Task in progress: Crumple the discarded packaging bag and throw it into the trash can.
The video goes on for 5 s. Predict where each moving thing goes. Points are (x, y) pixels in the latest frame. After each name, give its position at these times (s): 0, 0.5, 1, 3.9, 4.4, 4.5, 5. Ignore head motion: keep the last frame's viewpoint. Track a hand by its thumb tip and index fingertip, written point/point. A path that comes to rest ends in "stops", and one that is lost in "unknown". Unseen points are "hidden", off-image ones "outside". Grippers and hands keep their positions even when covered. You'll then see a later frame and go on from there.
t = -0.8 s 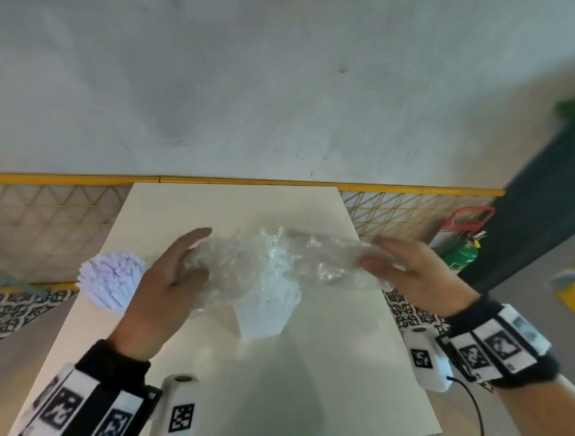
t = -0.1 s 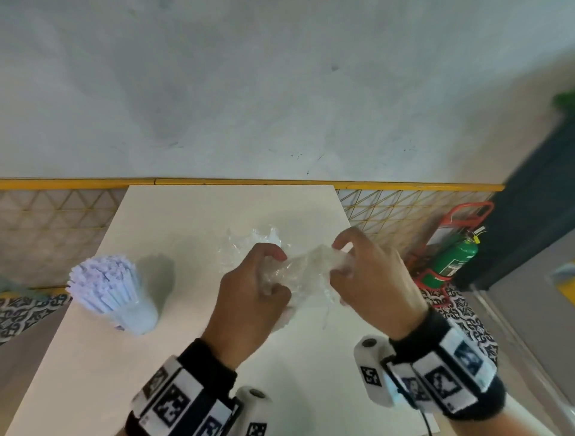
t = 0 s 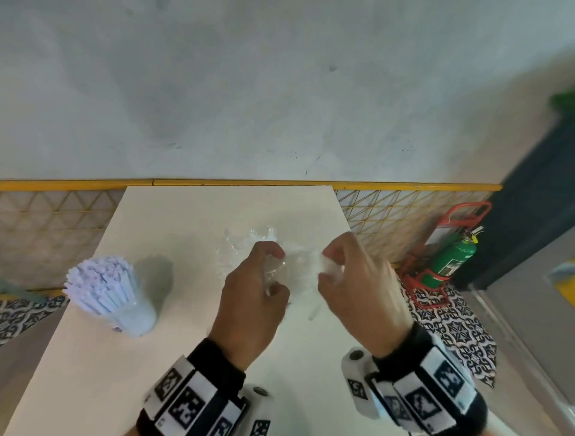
clear plastic packaging bag: (302, 274) (306, 284) (344, 298) (371, 391) hidden hidden hidden
left hand: (276, 287)/(288, 260) (306, 278)/(296, 252) (356, 290)/(359, 282) unknown
right hand: (326, 272)/(327, 254) (327, 270)/(318, 251) (367, 241)/(365, 273) unknown

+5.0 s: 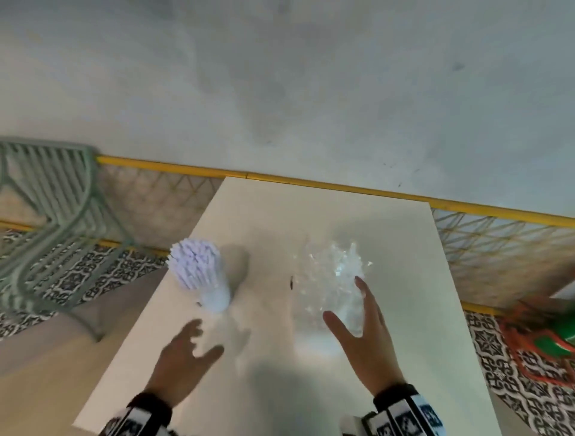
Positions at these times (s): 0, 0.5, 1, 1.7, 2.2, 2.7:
cup of white paper-wrapped straws: (200, 273) (224, 267) (282, 249) (300, 194) (303, 186) (302, 188)
translucent container of clear-wrapped straws: (328, 295) (332, 295) (341, 267) (352, 188) (350, 179) (349, 180)

